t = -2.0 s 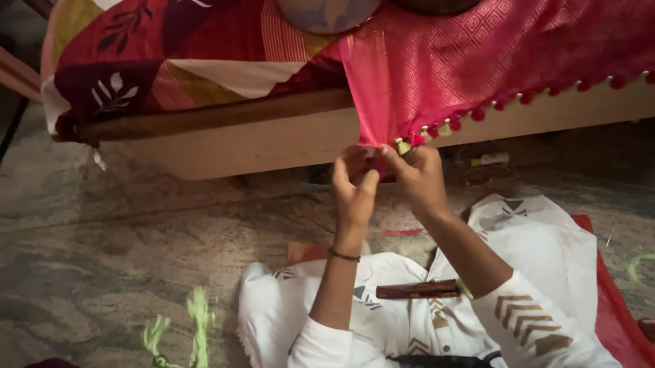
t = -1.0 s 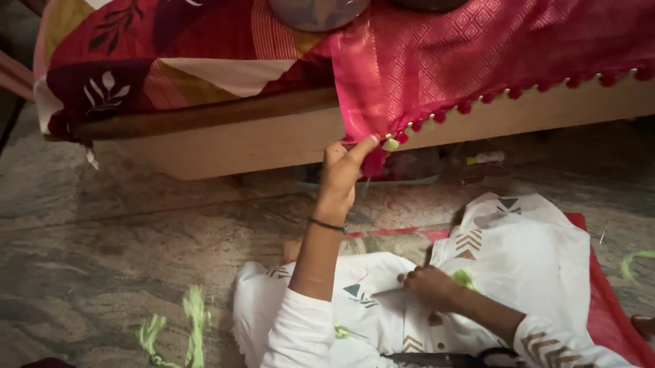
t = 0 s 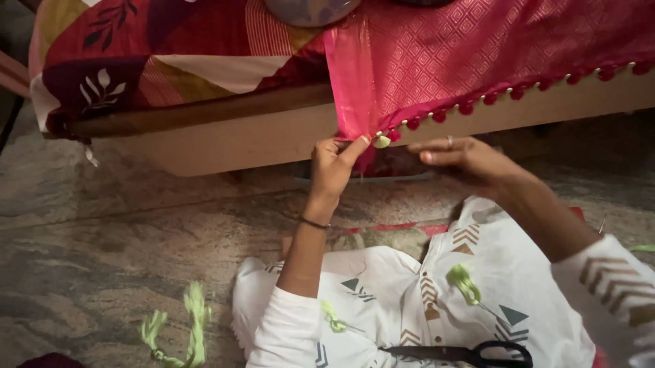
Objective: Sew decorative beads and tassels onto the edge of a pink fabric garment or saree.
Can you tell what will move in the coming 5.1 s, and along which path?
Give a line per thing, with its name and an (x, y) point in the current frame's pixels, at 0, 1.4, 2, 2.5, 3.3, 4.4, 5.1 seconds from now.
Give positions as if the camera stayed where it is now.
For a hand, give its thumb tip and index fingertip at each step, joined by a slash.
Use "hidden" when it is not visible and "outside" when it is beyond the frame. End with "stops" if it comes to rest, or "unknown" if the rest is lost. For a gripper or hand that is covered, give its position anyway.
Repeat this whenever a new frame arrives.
pink saree with tasselled edge: (461, 51) (460, 47) (480, 29) (491, 26) (487, 22) (460, 57) (458, 47)
brown comb: (422, 148) (402, 289) stops
left hand: (365, 138)/(370, 141) (355, 161)/(360, 151) (361, 144)/(359, 146) (360, 146)/(363, 150) (358, 147)/(359, 147) (356, 148)/(354, 150) (349, 142)/(349, 140)
right hand: (426, 158)/(413, 151) (370, 157)/(362, 161) (389, 162)/(387, 149) (369, 1)/(366, 2) outside unknown

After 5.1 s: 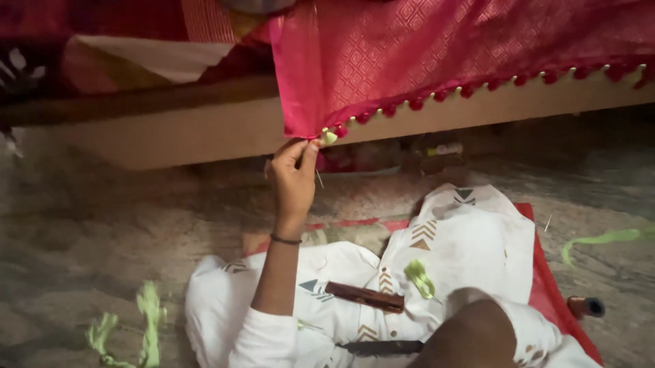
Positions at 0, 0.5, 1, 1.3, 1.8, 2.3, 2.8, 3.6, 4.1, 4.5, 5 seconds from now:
pink saree with tasselled edge: (425, 47) (413, 43) (415, 46) (433, 36) (429, 36) (420, 42) (419, 46) (412, 46) (415, 50) (408, 54) (416, 53)
needle with pink silk thread bundle: (318, 163) (310, 162) (313, 160) (320, 161) (316, 152) (310, 152) (312, 149) (304, 150) (305, 151) (303, 152) (323, 159)
left hand: (314, 143)/(315, 141) (316, 142)/(319, 145) (320, 143)/(327, 144) (324, 146)/(337, 143) (330, 143)/(330, 145) (329, 153)/(326, 149) (327, 144)/(329, 142) (324, 145)/(327, 144) (325, 149)/(324, 146) (323, 147)/(320, 145) (331, 146)/(331, 151)
right hand: (510, 309)/(520, 318) (473, 242)/(452, 238) (423, 223)/(426, 229) (339, 142)/(338, 138) (350, 135)/(341, 123) (334, 130)/(325, 125) (344, 139)/(337, 135) (349, 148)/(339, 134) (330, 138)/(317, 129) (342, 154)/(332, 142) (345, 138)/(348, 133)

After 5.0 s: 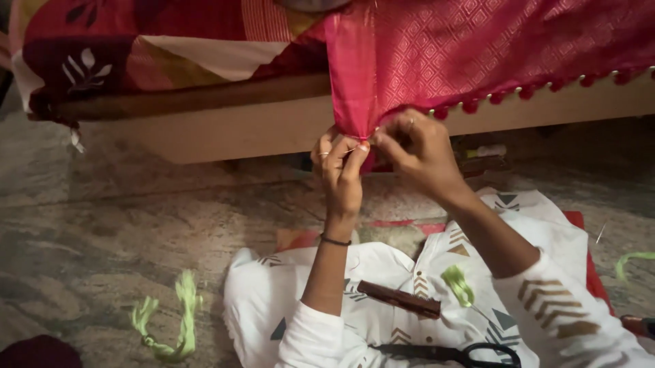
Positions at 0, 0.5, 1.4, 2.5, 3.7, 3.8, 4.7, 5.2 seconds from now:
pink saree with tasselled edge: (463, 51) (467, 46) (469, 42) (466, 44) (470, 47) (470, 47) (442, 51) (441, 50)
black-handled scissors: (446, 354) (446, 354) (446, 354) (446, 354) (446, 354) (446, 354) (446, 354) (496, 307)
needle with pink silk thread bundle: (366, 158) (371, 147) (377, 153) (377, 153) (377, 153) (377, 153) (385, 124) (385, 136)
left hand: (364, 145)/(364, 151) (368, 152)/(363, 148) (362, 139)/(358, 134) (362, 139)/(359, 135) (363, 130)/(360, 132) (382, 140)/(380, 140) (374, 132)/(359, 116) (354, 130)/(354, 132)
right hand: (380, 137)/(383, 133) (378, 135)/(375, 138) (381, 142)/(375, 129) (378, 137)/(378, 131) (401, 122)/(403, 118) (406, 118)/(405, 115) (484, 337)/(483, 327) (506, 332)/(504, 323)

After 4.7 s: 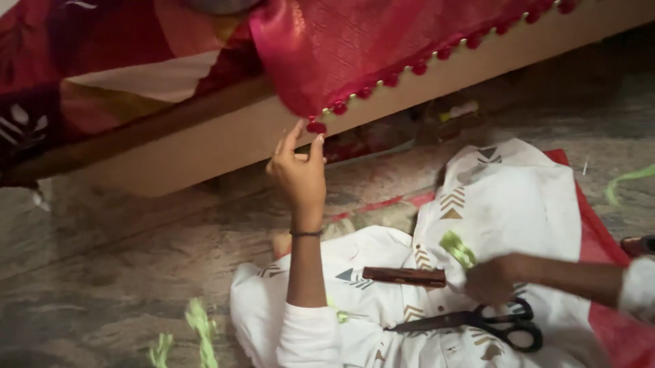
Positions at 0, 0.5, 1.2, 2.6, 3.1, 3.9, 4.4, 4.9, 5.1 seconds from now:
pink saree with tasselled edge: (374, 37) (385, 34) (398, 32) (387, 23) (379, 30) (374, 25) (391, 29) stops
black-handled scissors: (466, 320) (485, 276) (415, 197) (438, 128) (423, 130) (397, 131) (481, 260) (454, 334) (454, 334)
needle with pink silk thread bundle: (316, 129) (325, 139) (313, 150) (327, 163) (327, 164) (326, 151) (317, 168) (340, 173) (359, 183)
left hand: (322, 134)/(304, 121) (305, 135)/(307, 137) (307, 144)/(310, 145) (325, 150)/(338, 147) (327, 150)/(339, 149) (322, 140)/(329, 142) (306, 163)/(312, 157) (325, 166)/(334, 159) (321, 164)/(328, 159)
right hand: (485, 305)/(483, 295) (502, 297)/(499, 288) (431, 219)/(444, 230) (480, 165)/(468, 118) (475, 156)/(456, 113) (480, 134)/(445, 118) (494, 265)/(490, 250) (377, 216)/(375, 182) (399, 203)/(399, 203)

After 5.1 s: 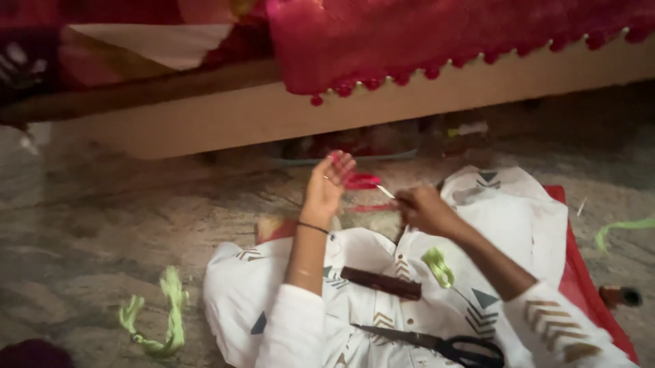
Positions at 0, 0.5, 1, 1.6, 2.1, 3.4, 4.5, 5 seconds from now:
pink saree with tasselled edge: (409, 37) (409, 37) (393, 41) outside outside (423, 6) (394, 20) (394, 21)
needle with pink silk thread bundle: (363, 182) (507, 229) (486, 219) stops
needle with light green silk thread bundle: (438, 267) (438, 267) (438, 267) (434, 232) (327, 152) (330, 180) (282, 164) (289, 171)
left hand: (329, 157)/(337, 154) (319, 150)/(316, 148) (299, 94)/(308, 83) (326, 117)/(333, 115) (329, 121)/(333, 120) (298, 121)/(301, 116) (295, 129)/(295, 133) (294, 126)/(303, 129)
right hand: (399, 208)/(399, 208) (524, 290)/(527, 277) (478, 302)/(471, 297) (434, 241)/(428, 236) (355, 111)/(352, 109) (343, 151)/(340, 145) (306, 136)/(302, 134) (312, 141)/(308, 137)

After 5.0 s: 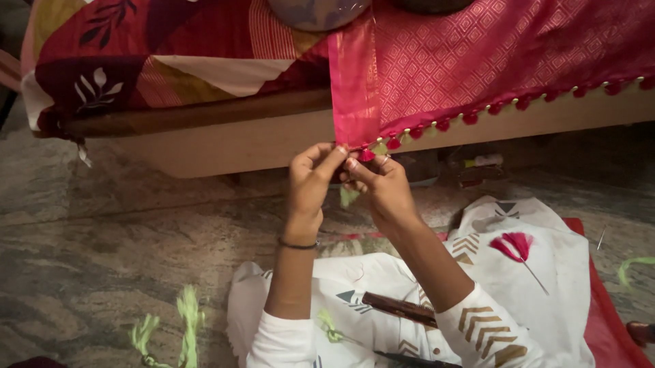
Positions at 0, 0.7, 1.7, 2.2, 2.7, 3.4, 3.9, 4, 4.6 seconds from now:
pink saree with tasselled edge: (469, 57) (467, 60) (465, 61) (467, 60) (470, 58) (477, 51) (472, 46) (474, 45) (501, 41)
needle with light green silk thread bundle: (348, 194) (356, 184) (346, 182) (352, 181) (348, 186) (356, 174) (354, 163) (353, 156) (362, 136)
left hand: (337, 147)/(345, 150) (338, 150)/(341, 153) (340, 150)/(345, 154) (341, 146)/(343, 152) (342, 122)/(351, 141) (354, 149)/(360, 147) (348, 143)/(357, 144) (346, 145)/(357, 143) (354, 148)/(345, 126)
right hand: (352, 163)/(348, 158) (354, 166)/(353, 162) (352, 160)/(348, 156) (360, 158)/(381, 129) (352, 154)/(342, 152) (372, 126)/(365, 121) (367, 104)/(360, 107) (367, 98)/(364, 100) (398, 91)/(394, 88)

